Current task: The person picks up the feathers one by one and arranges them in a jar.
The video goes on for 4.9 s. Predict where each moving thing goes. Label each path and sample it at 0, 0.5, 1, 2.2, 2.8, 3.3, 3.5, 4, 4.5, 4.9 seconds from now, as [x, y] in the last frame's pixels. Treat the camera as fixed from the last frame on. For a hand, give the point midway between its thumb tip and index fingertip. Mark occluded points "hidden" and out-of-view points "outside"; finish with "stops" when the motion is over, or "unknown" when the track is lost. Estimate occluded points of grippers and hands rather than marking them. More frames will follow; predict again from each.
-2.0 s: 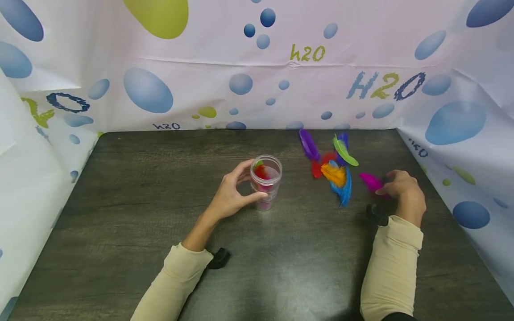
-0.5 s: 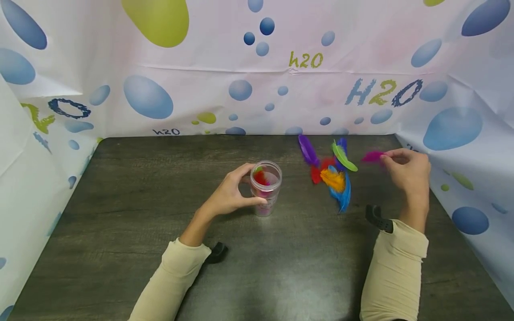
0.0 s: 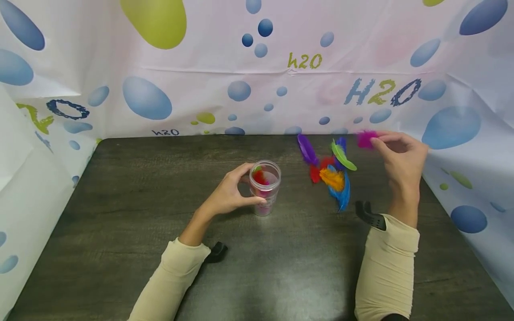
magenta feather: [367, 139] [350, 134] [332, 141] [305, 144] [278, 154] [266, 163] [265, 165] [266, 167] stops
right hand: [374, 137] [356, 132] [338, 128] [311, 122] [282, 136] [272, 147] [270, 149] [272, 150] [274, 148] [277, 146]

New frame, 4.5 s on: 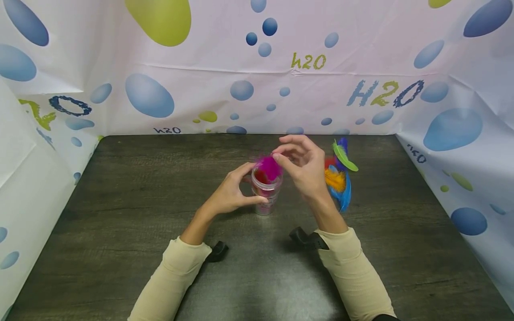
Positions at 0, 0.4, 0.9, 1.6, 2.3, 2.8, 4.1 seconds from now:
right hand: [277, 147] [280, 146] [288, 140] [314, 142] [345, 142] [359, 150] [359, 164]

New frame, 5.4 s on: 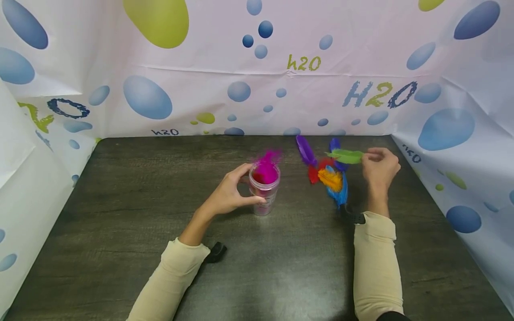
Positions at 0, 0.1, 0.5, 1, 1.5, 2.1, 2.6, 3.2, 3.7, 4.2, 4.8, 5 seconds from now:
lime green feather: [347, 157] [348, 157] [350, 154] [350, 148] [347, 154] [346, 155] [345, 158] [338, 159] [333, 161] [328, 162] [324, 164] [323, 164]
right hand: [369, 154] [370, 151] [371, 145] [374, 136] [370, 134] [368, 133] [367, 134] [362, 133] [353, 132] [347, 133] [342, 135] [341, 135]

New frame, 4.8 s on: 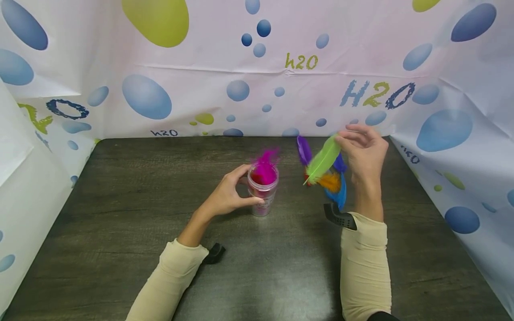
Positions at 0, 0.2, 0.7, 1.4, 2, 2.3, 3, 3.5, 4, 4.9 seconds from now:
lime green feather: [323, 160] [322, 160] [318, 159] [313, 156] [313, 153] [312, 153] [308, 148] [301, 146] [292, 146] [277, 149]
right hand: [340, 131] [339, 131] [335, 128] [331, 125] [334, 121] [334, 120] [329, 114] [320, 113] [308, 112] [288, 116]

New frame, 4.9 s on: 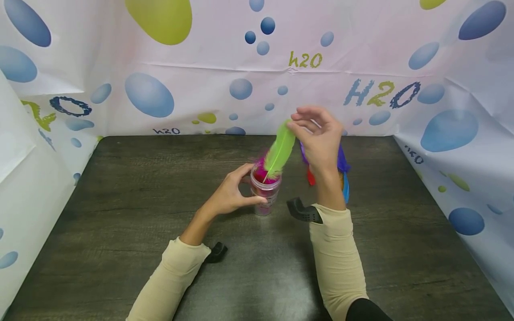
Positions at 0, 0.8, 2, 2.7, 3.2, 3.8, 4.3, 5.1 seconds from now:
lime green feather: [279, 150] [274, 161] [270, 176] [269, 191] stops
right hand: [291, 117] [280, 131] [272, 138] [276, 133] [287, 137] [296, 140] [306, 141] [320, 154]

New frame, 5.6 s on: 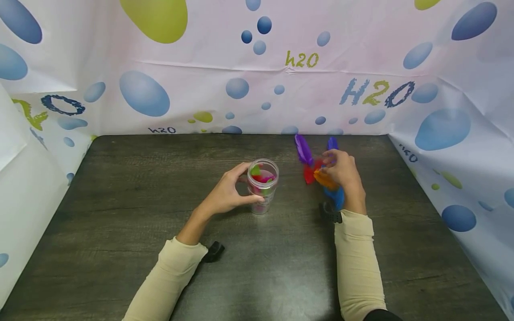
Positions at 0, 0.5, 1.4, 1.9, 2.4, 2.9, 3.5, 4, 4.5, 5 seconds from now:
orange feather: [325, 179] [326, 177] [324, 180] [324, 171] [325, 172] [325, 173] [322, 161] [322, 158] [321, 145] [317, 146]
right hand: [323, 162] [327, 167] [330, 172] [332, 165] [334, 159] [334, 157] [328, 150] [325, 147] stops

